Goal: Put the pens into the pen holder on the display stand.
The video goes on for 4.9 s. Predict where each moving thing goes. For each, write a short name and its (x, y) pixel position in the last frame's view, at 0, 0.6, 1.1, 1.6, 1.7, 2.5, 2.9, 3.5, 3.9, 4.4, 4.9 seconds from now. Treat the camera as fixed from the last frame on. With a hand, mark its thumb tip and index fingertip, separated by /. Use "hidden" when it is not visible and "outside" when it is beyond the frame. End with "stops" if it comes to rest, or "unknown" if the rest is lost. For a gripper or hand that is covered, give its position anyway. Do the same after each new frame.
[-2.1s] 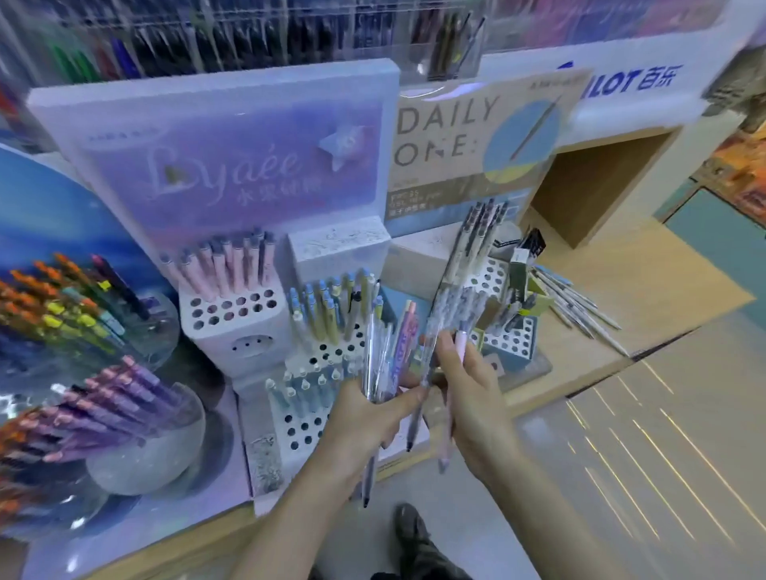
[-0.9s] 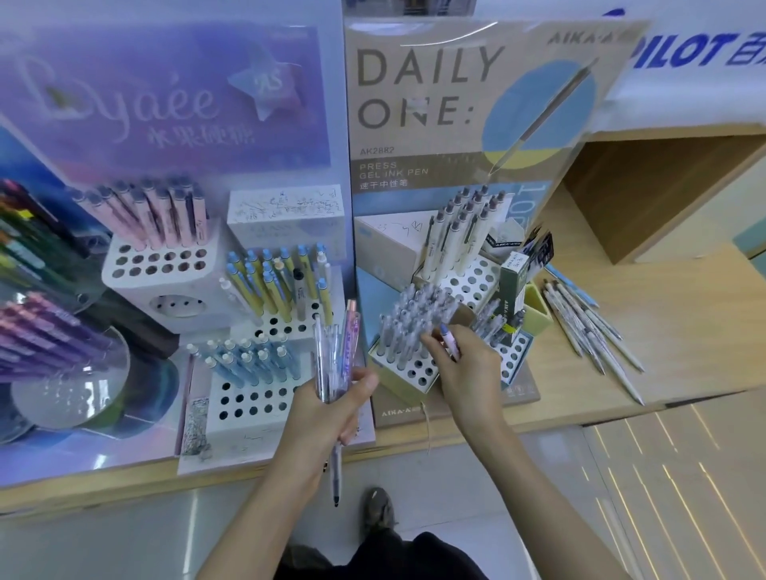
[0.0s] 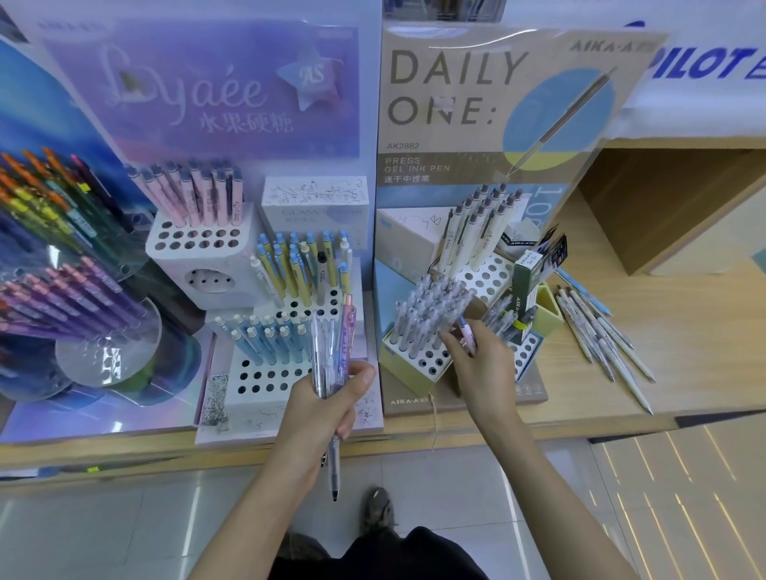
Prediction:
bunch of clear pens: (327, 395) (247, 375) (26, 308) outside outside outside outside outside outside outside outside
pale pink pen: (469, 341) (392, 339) (156, 203) (134, 187) (134, 191) (158, 198) stops
pink and purple pen: (346, 342) (264, 312) (46, 238) outside outside outside outside outside outside outside outside
left hand: (373, 373)/(369, 373) (295, 346)/(295, 346) (78, 270)/(88, 277) outside outside outside outside outside outside outside outside
right hand: (443, 332)/(461, 351) (383, 284)/(379, 309) (165, 182)/(161, 185) (138, 176)/(144, 196) (135, 181)/(143, 199) (153, 198)/(166, 208) (144, 202)/(169, 205) (151, 209)/(174, 167) (158, 193)/(171, 166) (169, 188)/(167, 178) (164, 181)/(175, 170)

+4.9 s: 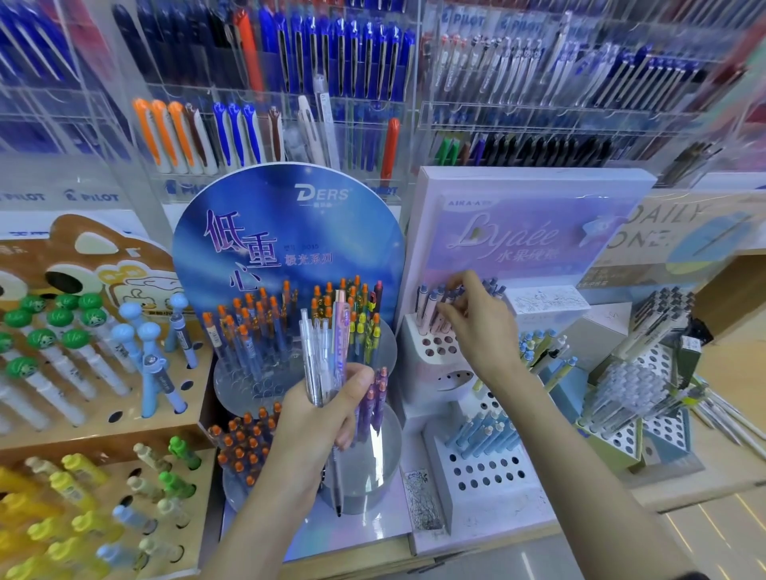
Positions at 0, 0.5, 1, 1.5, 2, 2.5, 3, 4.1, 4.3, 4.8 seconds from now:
bunch of clear pens: (321, 401) (329, 401) (339, 394) (360, 392) (366, 395) (411, 432) (312, 543) (266, 495) (256, 490) (288, 424)
pink and purple pen: (340, 338) (348, 340) (360, 333) (378, 331) (386, 328) (450, 384) (437, 422) (334, 436) (337, 426) (358, 437)
light blue pen: hidden hidden hidden hidden (377, 337) (434, 383) (322, 464) (280, 436) (268, 428) (301, 392)
left hand: (368, 376)/(368, 380) (374, 373)/(380, 378) (384, 370)/(389, 374) (405, 365)/(401, 373) (402, 361)/(398, 365) (452, 406)/(451, 395) (342, 497)/(345, 531) (306, 467)/(300, 467) (294, 461)/(292, 460) (323, 425)/(312, 411)
right hand: (441, 298)/(450, 289) (460, 289)/(458, 287) (449, 294)/(449, 287) (439, 303)/(450, 301) (439, 313)/(450, 302) (447, 355)/(453, 384) (436, 407)/(443, 410) (326, 445)/(329, 433) (326, 432)/(337, 441) (359, 435)/(357, 438)

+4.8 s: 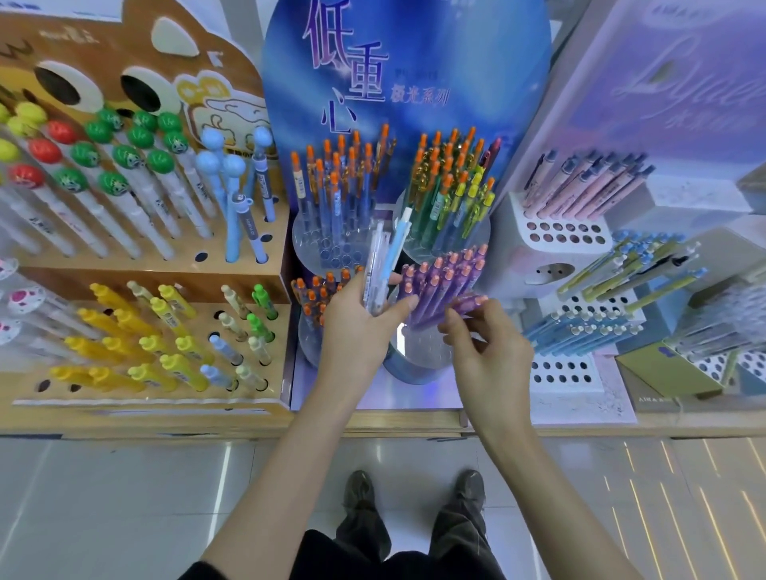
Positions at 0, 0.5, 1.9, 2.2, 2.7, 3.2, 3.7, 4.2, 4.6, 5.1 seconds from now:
bunch of clear pens: (376, 287) (381, 279) (353, 290) (351, 296) (358, 364) (458, 372) (483, 359) (480, 368) (492, 366) (532, 365)
pink and purple pen: (449, 311) (491, 318) (458, 306) (449, 303) (461, 297) hidden hidden hidden hidden hidden
light blue pen: (393, 257) (400, 254) (372, 252) (371, 258) (388, 287) (531, 351) (571, 354) (551, 346) (546, 339) (571, 340)
left hand: (412, 294)/(403, 278) (416, 291)/(405, 292) (394, 295)/(388, 295) (395, 298)/(388, 301) (389, 330)/(403, 324) (492, 345)/(505, 361) (523, 346)/(497, 361) (494, 361)/(506, 366) (517, 354)/(527, 341) (561, 352)/(559, 338)
right hand: (450, 310)/(449, 312) (496, 316)/(494, 321) (457, 305)/(464, 317) (438, 306)/(452, 319) (455, 305)/(467, 291) (565, 310)/(552, 325) (580, 350)/(582, 352) (542, 338)/(548, 352) (540, 332)/(552, 363) (569, 340)/(576, 346)

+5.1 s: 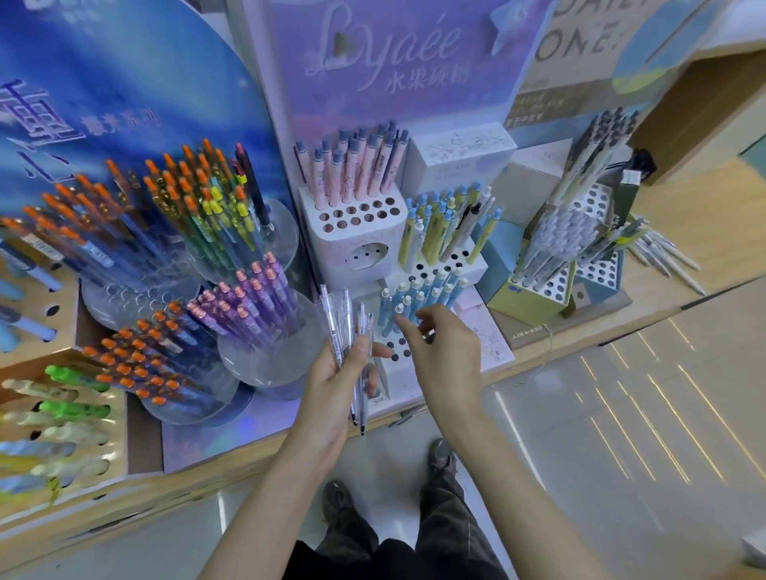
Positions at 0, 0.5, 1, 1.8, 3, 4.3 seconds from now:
bunch of clear pens: (349, 356) (337, 360) (390, 346) (579, 277) (573, 280) (566, 277)
light blue pen: (405, 313) (390, 310) (415, 300) hidden hidden hidden
clear gel pen: hidden hidden (407, 345) (608, 253) hidden hidden
clear gel pen: hidden hidden hidden (596, 288) (625, 294) (602, 244)
left hand: (368, 336)/(375, 320) (354, 344)/(360, 329) (417, 332)/(413, 316) (601, 268)/(579, 267) (608, 286)/(604, 276) (569, 277)/(574, 281)
right hand: (399, 315)/(413, 316) (396, 305)/(397, 313) (407, 317)/(413, 327) (623, 243)/(610, 227) (599, 263)/(602, 270) (599, 249)/(595, 240)

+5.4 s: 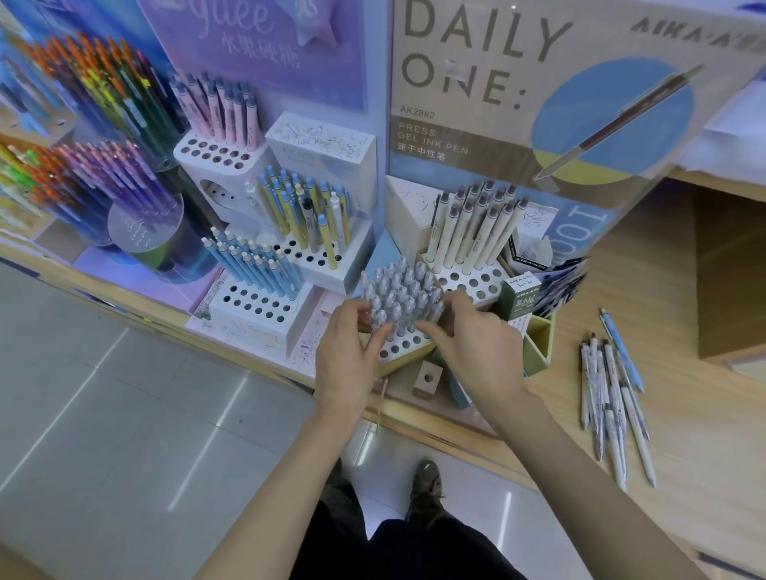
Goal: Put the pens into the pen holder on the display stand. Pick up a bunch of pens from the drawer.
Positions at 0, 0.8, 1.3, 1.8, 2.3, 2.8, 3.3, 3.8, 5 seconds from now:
bunch of white pens: (607, 397) (607, 397) (607, 397) (612, 393) (592, 378) (581, 374) (594, 365) (479, 357) (58, 303)
blue pen with white tip: (621, 349) (621, 349) (621, 349) (621, 349) (621, 349) (615, 329) (656, 354) (545, 326) (227, 282)
white pen: (639, 440) (639, 440) (639, 431) (663, 420) (666, 422) (623, 331) (688, 365) (599, 346) (282, 267)
left hand: (387, 321)/(369, 305) (536, 428)/(531, 422) (585, 419)/(587, 415) (645, 404)/(582, 373) (596, 388)/(590, 380) (603, 371)/(594, 372) (613, 374)/(613, 362) (527, 354)/(505, 326) (118, 296)/(93, 302)
right hand: (416, 315)/(447, 298) (612, 424)/(608, 412) (645, 469)/(655, 485) (680, 430)/(695, 426) (658, 395)/(670, 396) (615, 335)/(626, 328) (648, 339)/(658, 338) (542, 307)/(562, 314) (262, 256)/(256, 274)

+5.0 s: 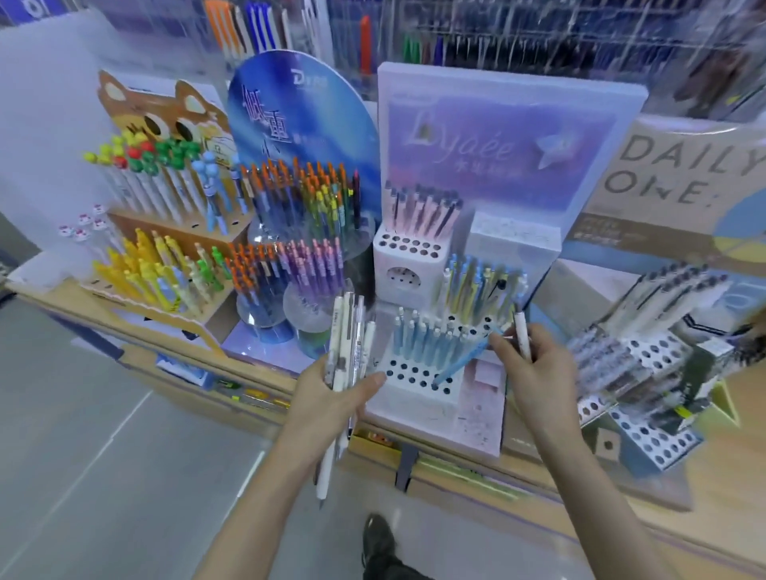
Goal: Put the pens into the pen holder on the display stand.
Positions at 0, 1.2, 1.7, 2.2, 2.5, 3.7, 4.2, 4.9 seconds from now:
bunch of white pens: (342, 383) (320, 314) (324, 323) (329, 329) (296, 299) (480, 302) (550, 321) (544, 323)
blue pen with white tip: (468, 356) (463, 364) (449, 358) (448, 355) (428, 340) hidden hidden hidden
white pen: (524, 341) (499, 374) (469, 366) (474, 363) (450, 319) (550, 301) (696, 312) (677, 320)
left hand: (381, 374)/(359, 380) (355, 314)/(347, 313) (358, 325)/(349, 321) (361, 331)/(352, 329) (333, 304)/(324, 302) (499, 337)/(489, 321) (598, 323)/(545, 317) (569, 329)/(546, 325)
right hand: (495, 332)/(499, 349) (483, 360)/(480, 368) (455, 360)/(454, 365) (461, 347)/(458, 354) (451, 307)/(432, 313) (578, 283)/(571, 291) (723, 302)/(721, 306) (692, 315)/(691, 319)

